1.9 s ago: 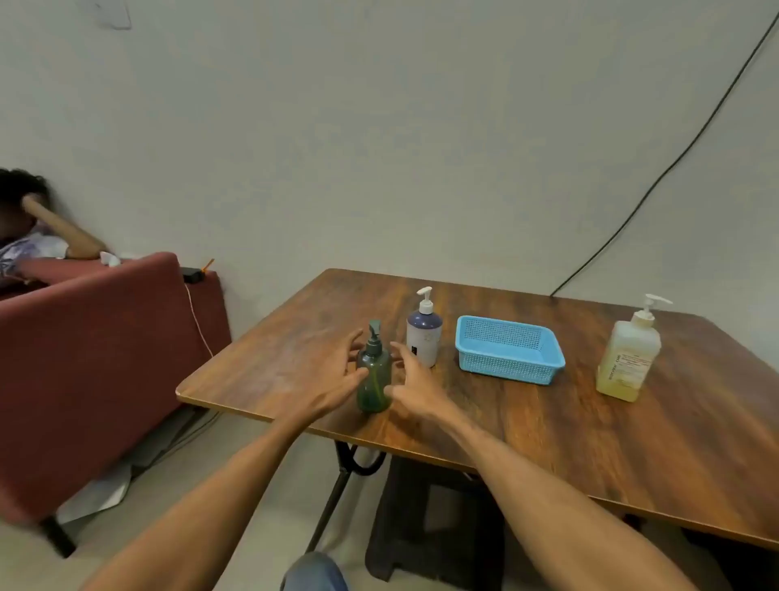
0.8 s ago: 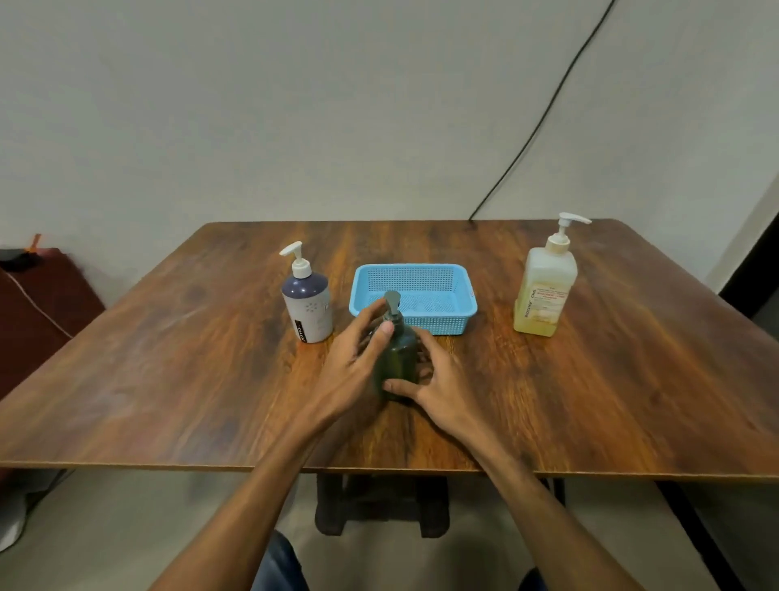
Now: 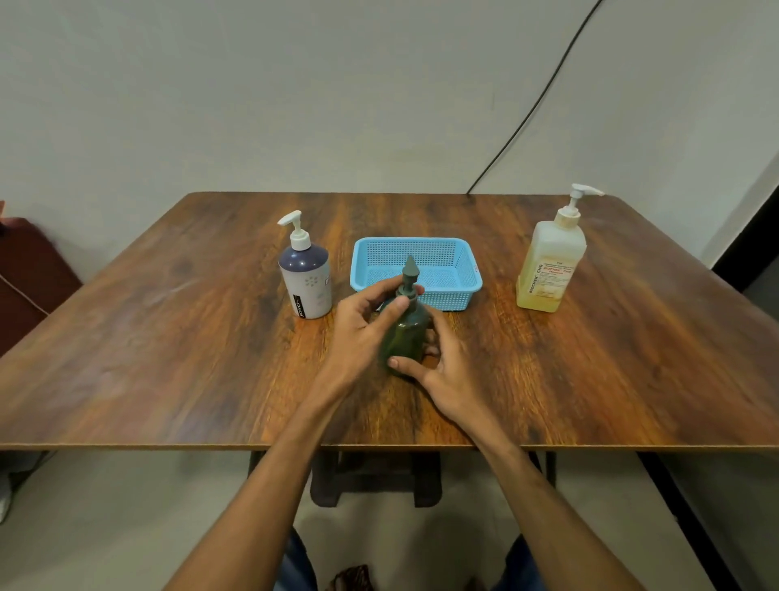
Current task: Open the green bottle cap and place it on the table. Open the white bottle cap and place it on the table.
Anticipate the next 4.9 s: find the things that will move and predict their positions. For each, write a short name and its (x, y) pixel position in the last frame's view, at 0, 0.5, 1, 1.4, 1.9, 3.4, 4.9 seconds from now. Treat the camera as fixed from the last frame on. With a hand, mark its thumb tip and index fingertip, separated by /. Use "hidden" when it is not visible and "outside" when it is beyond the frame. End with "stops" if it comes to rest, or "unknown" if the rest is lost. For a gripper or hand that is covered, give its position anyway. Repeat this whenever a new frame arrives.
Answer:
green pump cap with yellow tube: (408, 289) (409, 288) (407, 281) (374, 223) (328, 317) hidden (358, 364)
white bottle of yellow liquid: (550, 266) (550, 266) (550, 266) (550, 266) (550, 266) (550, 266) (521, 331)
white pump cap: (570, 210) (570, 210) (570, 210) (570, 210) (570, 210) (570, 210) (535, 268)
left hand: (403, 301)/(405, 278) (418, 299)/(404, 276) (413, 291)/(400, 270) (385, 237)/(361, 214) (342, 328)/(335, 303) (412, 334)/(392, 288) (500, 339)/(484, 298)
right hand: (391, 357)/(414, 304) (392, 356)/(416, 302) (391, 356)/(418, 303) (389, 356)/(416, 304) (393, 360)/(420, 304) (484, 315)/(509, 280) (486, 338)/(541, 289)

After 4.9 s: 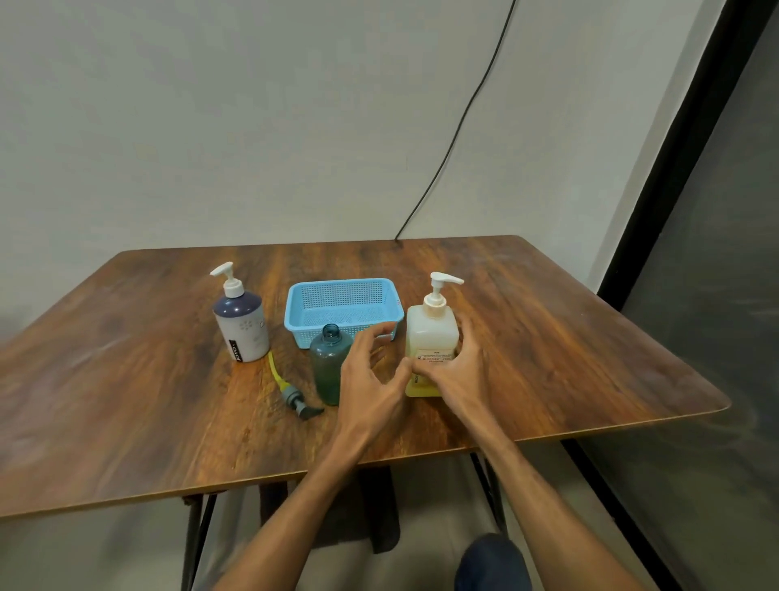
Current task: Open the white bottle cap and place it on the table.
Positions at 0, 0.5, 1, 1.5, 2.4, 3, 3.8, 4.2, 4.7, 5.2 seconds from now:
white pump cap: (436, 296) (423, 300) (422, 300) (423, 300) (421, 298) (423, 299) (422, 300) (436, 268) (477, 212) (487, 305)
left hand: (411, 357)/(396, 324) (422, 357)/(387, 313) (443, 357)/(403, 306) (445, 356)/(404, 308) (443, 356)/(402, 308) (447, 356)/(407, 305) (447, 355)/(405, 306) (449, 357)/(406, 307) stops
right hand: (403, 359)/(443, 313) (415, 374)/(444, 310) (407, 310)/(425, 294) (405, 310)/(426, 290) (414, 306)/(419, 294) (417, 311)/(423, 294) (418, 315)/(419, 294) (432, 279)/(438, 257) (466, 222)/(476, 199) (474, 309)/(486, 284)

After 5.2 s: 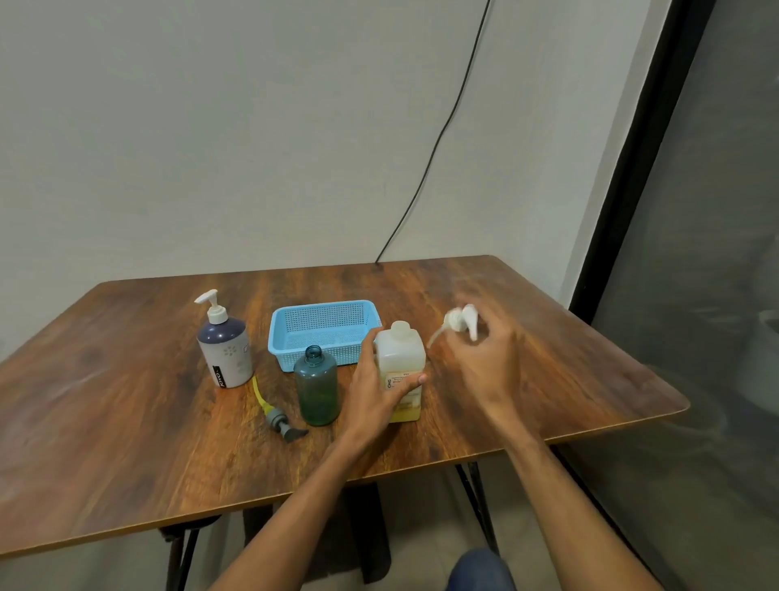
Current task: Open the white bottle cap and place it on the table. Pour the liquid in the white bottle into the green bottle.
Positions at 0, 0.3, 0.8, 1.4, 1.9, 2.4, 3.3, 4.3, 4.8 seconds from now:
green translucent bottle: (316, 388) (316, 388) (316, 388) (316, 388) (322, 382) (341, 376) stops
white bottle of yellow liquid: (400, 373) (401, 371) (401, 371) (398, 372) (384, 365) (394, 349) (395, 345) stops
white pump cap: (456, 320) (448, 384) (442, 387) (419, 404) stops
left hand: (429, 374)/(384, 325) (431, 372)/(386, 324) (430, 373)/(383, 322) (317, 381)/(288, 359) (349, 389)/(312, 351) (367, 387)/(328, 343) stops
right hand: (447, 325)/(456, 301) (437, 389)/(442, 375) (429, 396)/(438, 367) (368, 393)/(402, 337) (361, 391)/(383, 330) (389, 383)/(391, 319) (403, 375)/(396, 307) (410, 372)/(396, 304) (411, 372)/(394, 304)

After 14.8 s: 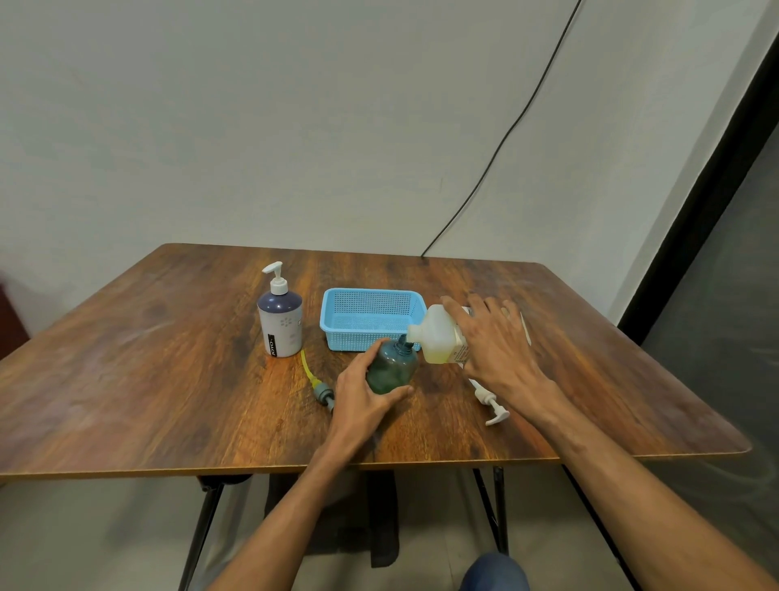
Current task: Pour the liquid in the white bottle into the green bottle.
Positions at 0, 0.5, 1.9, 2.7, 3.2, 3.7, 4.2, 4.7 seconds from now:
white bottle of yellow liquid: (444, 336) (445, 336) (445, 336) (444, 336) (444, 336) (443, 336) (452, 352) (450, 365)
right hand: (459, 370)/(449, 300) (459, 368)/(448, 299) (459, 366)/(448, 299) (459, 368)/(449, 300) (457, 366)/(447, 299) (458, 369)/(448, 301) (432, 383)/(454, 322) (420, 381)/(458, 332)

